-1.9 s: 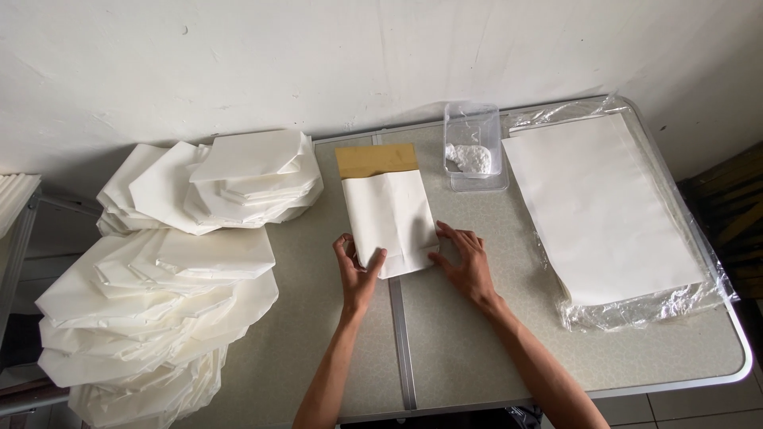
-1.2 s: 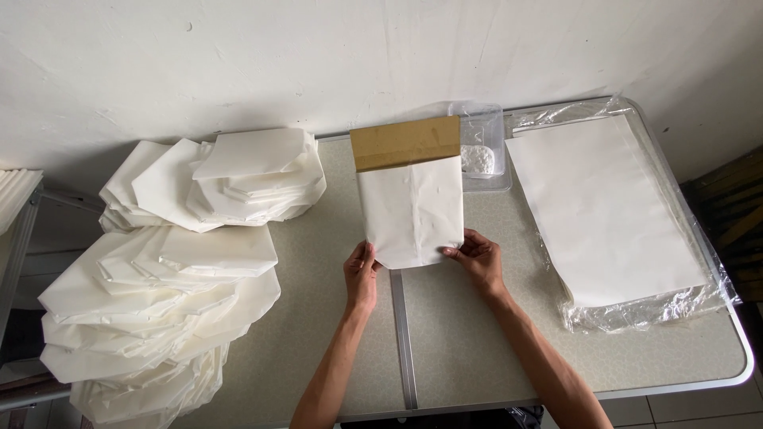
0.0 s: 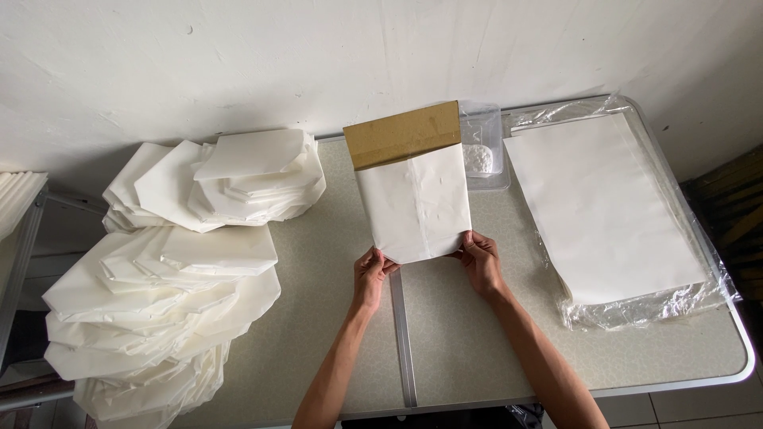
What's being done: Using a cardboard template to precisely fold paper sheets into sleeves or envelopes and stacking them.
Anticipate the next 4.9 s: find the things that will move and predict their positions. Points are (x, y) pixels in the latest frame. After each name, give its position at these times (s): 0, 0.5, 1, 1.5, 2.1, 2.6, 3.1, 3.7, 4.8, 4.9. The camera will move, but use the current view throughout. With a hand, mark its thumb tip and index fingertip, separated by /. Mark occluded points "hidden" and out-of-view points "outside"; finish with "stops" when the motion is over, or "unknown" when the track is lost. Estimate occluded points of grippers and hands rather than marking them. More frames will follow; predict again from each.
gold cardboard template: (404, 145) (369, 220) (352, 224) (344, 229) (355, 228) (407, 236) (421, 247) (435, 250) (428, 254) (417, 255)
folded white paper sleeve: (415, 205) (423, 241) (413, 229) (433, 227) (494, 208) (489, 180) (468, 180) (296, 141) (254, 155) (254, 155)
left hand: (378, 250)/(386, 238) (359, 260)/(350, 241) (346, 244)/(340, 242) (307, 245)/(310, 238) (306, 236)/(306, 236) (392, 252)/(346, 220) (406, 272)/(419, 251) (406, 272)/(416, 267) (402, 269)/(410, 262) (402, 269)/(416, 258)
right hand: (467, 233)/(453, 235) (481, 220)/(469, 220) (461, 233)/(463, 213) (482, 223)/(486, 207) (550, 212)/(550, 206) (522, 217)/(543, 203) (502, 227)/(515, 221) (322, 173)/(300, 171) (351, 183)/(344, 177) (396, 185)/(389, 179)

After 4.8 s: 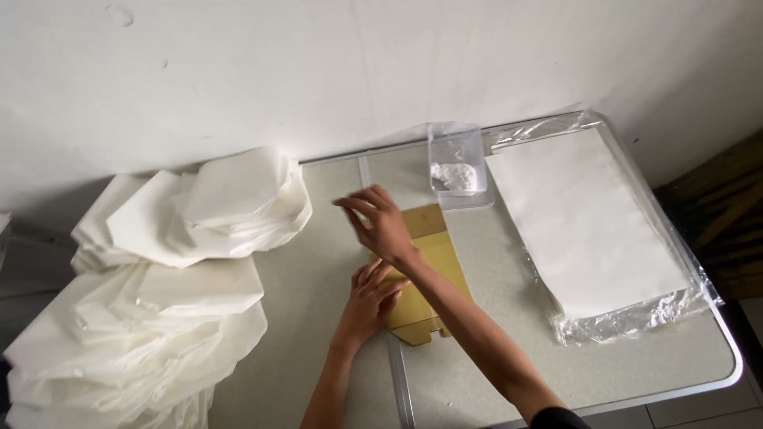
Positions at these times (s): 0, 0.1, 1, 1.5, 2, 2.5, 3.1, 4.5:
gold cardboard template: (423, 274) (412, 276) (425, 267) (424, 265) (422, 254) (394, 235) (384, 206) (409, 258)
white paper sheet: (584, 222) (584, 222) (596, 224) (591, 225) (588, 222) (568, 209) (447, 261) (423, 286)
left hand: (398, 292)/(406, 284) (398, 292)/(411, 279) (454, 345)/(435, 273) (435, 315)/(439, 303) (427, 309)/(437, 297) (385, 303)/(396, 284) (398, 292)/(406, 271) (388, 267)/(358, 240)
right hand: (342, 210)/(335, 205) (386, 208)/(379, 203) (532, 208)/(536, 206) (528, 208)/(537, 212) (561, 202)/(567, 212) (498, 227)/(506, 225) (399, 323)/(394, 290) (443, 250)/(443, 230)

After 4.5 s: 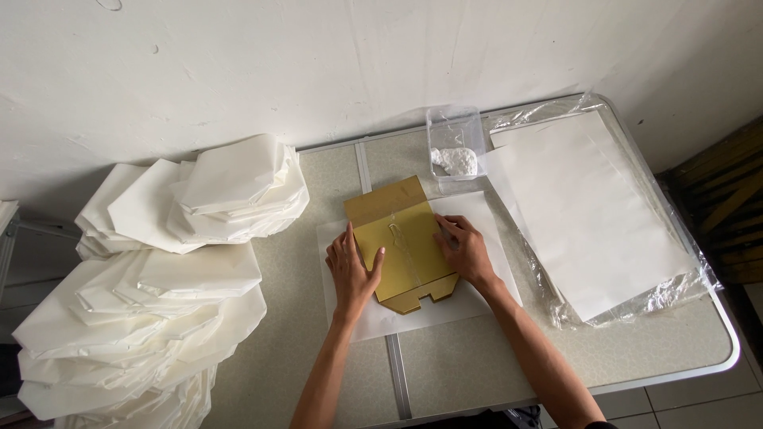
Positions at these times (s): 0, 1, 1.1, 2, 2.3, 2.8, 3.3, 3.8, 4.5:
gold cardboard template: (402, 244) (403, 243) (401, 243) (399, 242) (398, 243) (398, 243) (398, 243) (399, 243) (385, 244)
white paper sheet: (420, 272) (420, 272) (420, 272) (420, 272) (420, 272) (420, 272) (420, 272) (415, 275) (400, 276)
left hand: (380, 253)/(350, 225) (383, 256)/(355, 229) (381, 258)/(354, 230) (386, 263)/(355, 232) (386, 262)/(355, 232) (389, 266)/(356, 234) (388, 265)/(356, 234) (389, 265)/(355, 233) (382, 271)/(356, 235)
right hand: (436, 237)/(436, 216) (433, 236)/(440, 219) (432, 239)/(438, 218) (432, 238)/(435, 218) (432, 237)/(435, 218) (432, 238)/(435, 219) (447, 229)/(444, 219) (463, 229)/(464, 219) (415, 251)/(413, 222)

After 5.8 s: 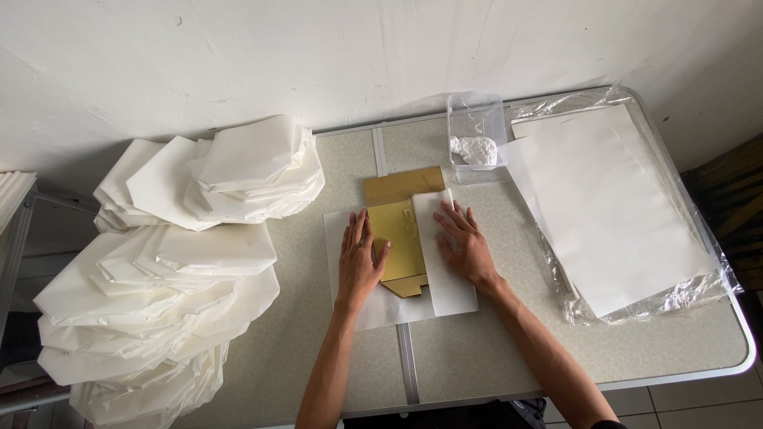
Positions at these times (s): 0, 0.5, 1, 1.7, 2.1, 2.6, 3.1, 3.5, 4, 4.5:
gold cardboard template: (399, 230) (400, 230) (398, 230) (399, 229) (398, 229) (398, 228) (403, 226) (395, 220) (395, 215) (395, 211)
white paper sheet: (414, 262) (414, 261) (415, 261) (410, 262) (410, 264) (410, 262) (411, 261) (412, 259) (409, 252) (405, 244)
left hand: (390, 244)/(370, 220) (389, 244)/(371, 220) (396, 253)/(372, 221) (398, 303)/(371, 222) (399, 304)/(371, 222) (391, 244)/(370, 218) (404, 237)/(392, 210) (432, 208)/(450, 189) stops
right hand: (440, 238)/(433, 212) (431, 236)/(432, 226) (427, 241)/(421, 220) (421, 242)/(423, 213) (417, 248)/(417, 215) (413, 252)/(412, 218) (410, 256)/(417, 213) (411, 257)/(421, 219) (441, 207)/(452, 188) (450, 256)/(454, 220)

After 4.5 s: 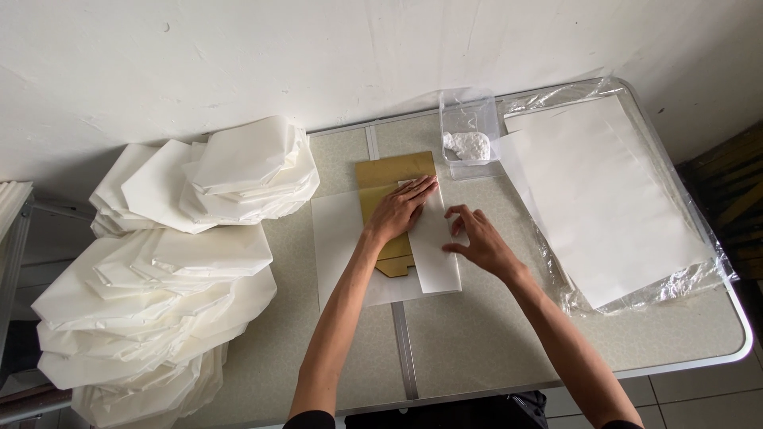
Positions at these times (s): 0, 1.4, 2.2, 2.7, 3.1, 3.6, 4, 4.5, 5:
left hand: (422, 204)/(437, 187) (434, 211)/(421, 180) (496, 303)/(458, 265) (412, 240)/(386, 203) (419, 243)/(388, 207) (420, 244)/(388, 207) (419, 243)/(388, 205) (420, 242)/(390, 206) (408, 234)/(389, 206)
right hand: (444, 252)/(447, 216) (437, 203)/(430, 196) (436, 207)/(430, 197) (436, 205)/(432, 196) (442, 205)/(433, 196) (455, 169)/(461, 154) (458, 172)/(474, 152) (414, 207)/(405, 186) (414, 205)/(405, 194)

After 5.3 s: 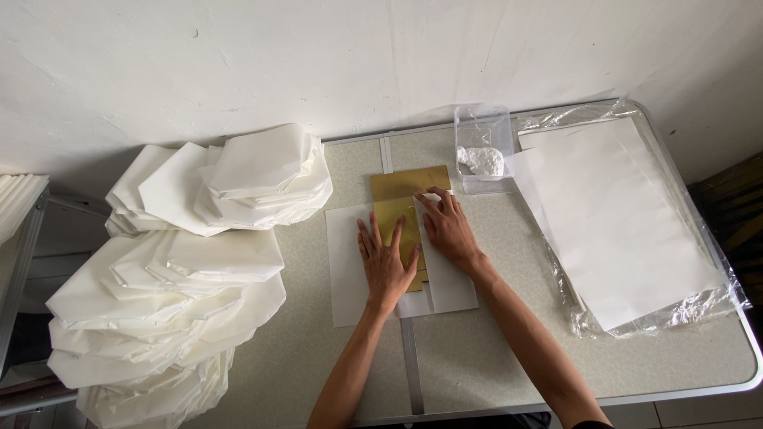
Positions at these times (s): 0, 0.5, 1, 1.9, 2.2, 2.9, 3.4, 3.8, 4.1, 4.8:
right hand: (427, 217)/(416, 200) (426, 217)/(413, 197) (427, 216)/(415, 192) (437, 218)/(420, 223) (437, 218)/(417, 210) (443, 219)/(419, 207) (436, 229)/(424, 204) (440, 233)/(422, 234) (451, 229)/(420, 233) (452, 223)/(418, 227)

